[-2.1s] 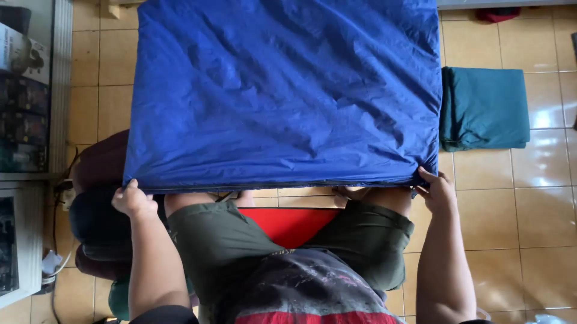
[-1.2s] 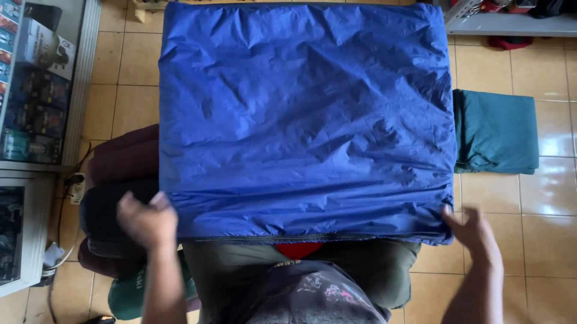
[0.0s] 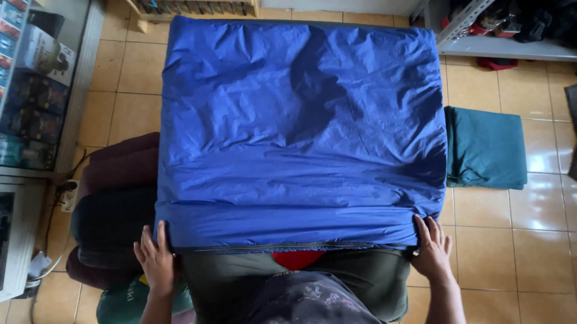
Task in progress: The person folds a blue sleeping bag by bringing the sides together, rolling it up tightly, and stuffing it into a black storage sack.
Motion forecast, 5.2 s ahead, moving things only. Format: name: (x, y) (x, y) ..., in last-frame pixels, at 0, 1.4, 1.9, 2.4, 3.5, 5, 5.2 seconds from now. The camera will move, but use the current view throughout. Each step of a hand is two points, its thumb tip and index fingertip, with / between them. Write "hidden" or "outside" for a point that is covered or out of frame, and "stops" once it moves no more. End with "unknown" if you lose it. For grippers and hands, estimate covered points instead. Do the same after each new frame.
blue sleeping bag: (303, 137) (298, 131) (298, 126) (296, 127) (297, 125) (312, 128) (311, 127)
left hand: (166, 242)/(160, 223) (142, 152)/(146, 150) (154, 157)/(160, 160) (226, 137)/(207, 116) (338, 171)/(330, 145) (225, 151)/(193, 132) (197, 142)/(167, 135)
right hand: (413, 255)/(418, 216) (442, 162)/(441, 148) (438, 156)/(440, 145) (435, 150)/(440, 143) (344, 170)/(354, 147) (384, 169)/(413, 150) (384, 171)/(410, 150)

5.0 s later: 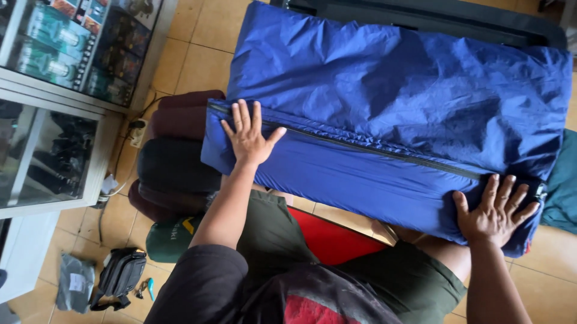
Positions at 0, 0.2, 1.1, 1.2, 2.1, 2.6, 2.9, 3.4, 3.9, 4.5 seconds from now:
blue sleeping bag: (383, 124) (382, 124) (356, 134) (356, 149) (351, 157) (348, 155) (343, 154) (361, 145) (356, 149) (348, 155)
left hand: (283, 129)/(256, 102) (257, 113)/(230, 99) (205, 137)/(192, 152) (202, 155)/(186, 166) (368, 163)/(358, 127) (368, 163)/(356, 125) (367, 162)/(357, 126) (297, 86)/(281, 64) (277, 59)/(265, 42) (257, 44)/(256, 40)
right hand: (456, 190)/(499, 176) (454, 192)/(495, 175) (514, 210)/(522, 226) (505, 226)/(513, 242) (444, 181)/(476, 168) (403, 139)/(426, 113) (481, 139)/(509, 125) (482, 137)/(512, 125) (486, 133)/(508, 122) (503, 102)/(504, 88)

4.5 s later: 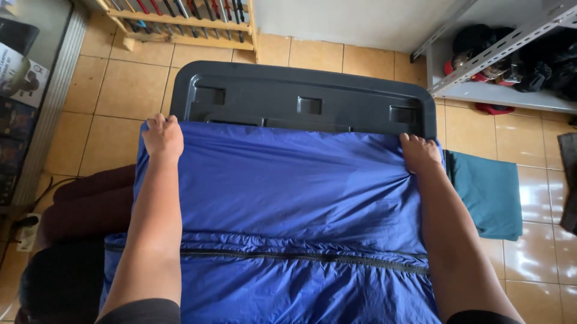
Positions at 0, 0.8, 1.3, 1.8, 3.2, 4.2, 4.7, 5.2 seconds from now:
blue sleeping bag: (288, 225) (291, 257) (291, 261) (285, 261) (285, 268) (282, 274) (296, 272) (303, 272)
left hand: (172, 127)/(171, 121) (139, 215)/(137, 207) (132, 231)/(132, 228) (132, 249)/(130, 239) (324, 248)/(304, 214) (327, 260)/(311, 224) (198, 217)/(166, 205) (142, 226)/(148, 237)
right hand: (408, 154)/(405, 142) (439, 244)/(437, 230) (437, 267)/(437, 249) (428, 257)/(435, 254) (411, 272)/(412, 261) (412, 259)/(432, 235) (417, 258)/(438, 235) (430, 257)/(453, 254)

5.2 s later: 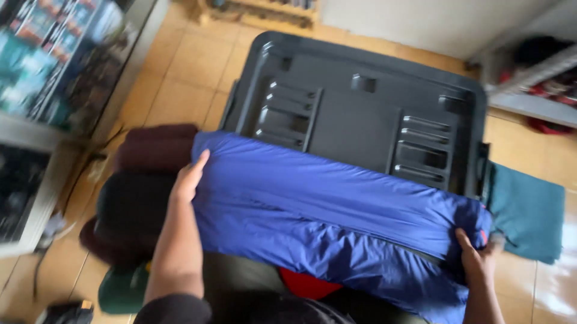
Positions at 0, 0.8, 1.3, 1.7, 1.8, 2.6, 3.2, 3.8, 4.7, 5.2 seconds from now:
blue sleeping bag: (335, 221) (373, 159) (348, 153) (331, 158) (330, 158) (328, 115) (327, 133) (326, 164) (325, 181) (321, 170)
left hand: (208, 152)/(206, 168) outside (360, 151)/(362, 131) (324, 161)/(331, 146) (322, 163)/(328, 145) (327, 157)/(328, 143) (329, 163)/(329, 145) (285, 207)/(263, 185) (301, 255)/(276, 228) (311, 264)/(328, 254)
right hand: (459, 231)/(483, 235) (478, 263)/(468, 264) (345, 257)/(342, 269) unknown

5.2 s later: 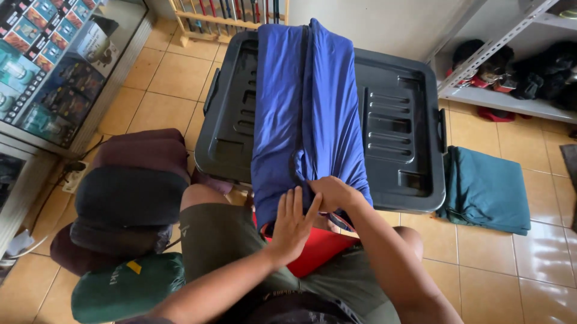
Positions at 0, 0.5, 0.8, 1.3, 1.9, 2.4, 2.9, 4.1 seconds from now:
blue sleeping bag: (307, 126) (311, 113) (310, 117) (310, 119) (310, 114) (309, 107) (310, 107) (316, 108)
left hand: (306, 212)/(320, 194) (300, 208)/(321, 165) (298, 204)/(320, 181) (297, 198)/(312, 182) (320, 209)/(328, 165) (322, 183)/(321, 164) (329, 186)/(323, 155) (279, 179)/(291, 155)
right hand: (318, 207)/(314, 198) (322, 213)/(315, 179) (325, 216)/(317, 182) (350, 207)/(332, 185) (353, 192)/(327, 177) (345, 175)/(338, 154) (330, 190)/(324, 158) (324, 190)/(321, 159)

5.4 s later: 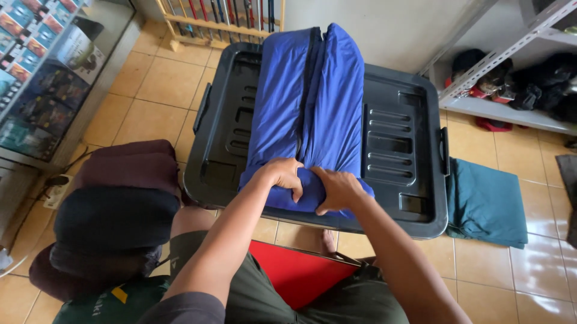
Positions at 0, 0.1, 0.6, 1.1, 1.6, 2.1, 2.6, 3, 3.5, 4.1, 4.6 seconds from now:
blue sleeping bag: (308, 124) (310, 126) (313, 143) (312, 135) (312, 137) (310, 138) (312, 129) (313, 126) (313, 128) (315, 143) (317, 140)
left hand: (297, 199)/(304, 170) (295, 201)/(302, 173) (296, 214)/(296, 205) (296, 203)/(298, 202) (312, 216)/(297, 183) (288, 225)/(290, 193) (298, 207)/(297, 176) (274, 210)/(289, 161) (274, 196)/(283, 162) (321, 191)/(311, 162) (325, 165)/(302, 164)
right hand: (319, 217)/(313, 169) (319, 216)/(313, 174) (325, 230)/(310, 207) (326, 217)/(309, 201) (330, 218)/(309, 200) (325, 217)/(312, 187) (317, 225)/(316, 168) (320, 216)/(314, 161) (318, 206)/(316, 160) (325, 205)/(316, 178) (331, 161)/(343, 160)

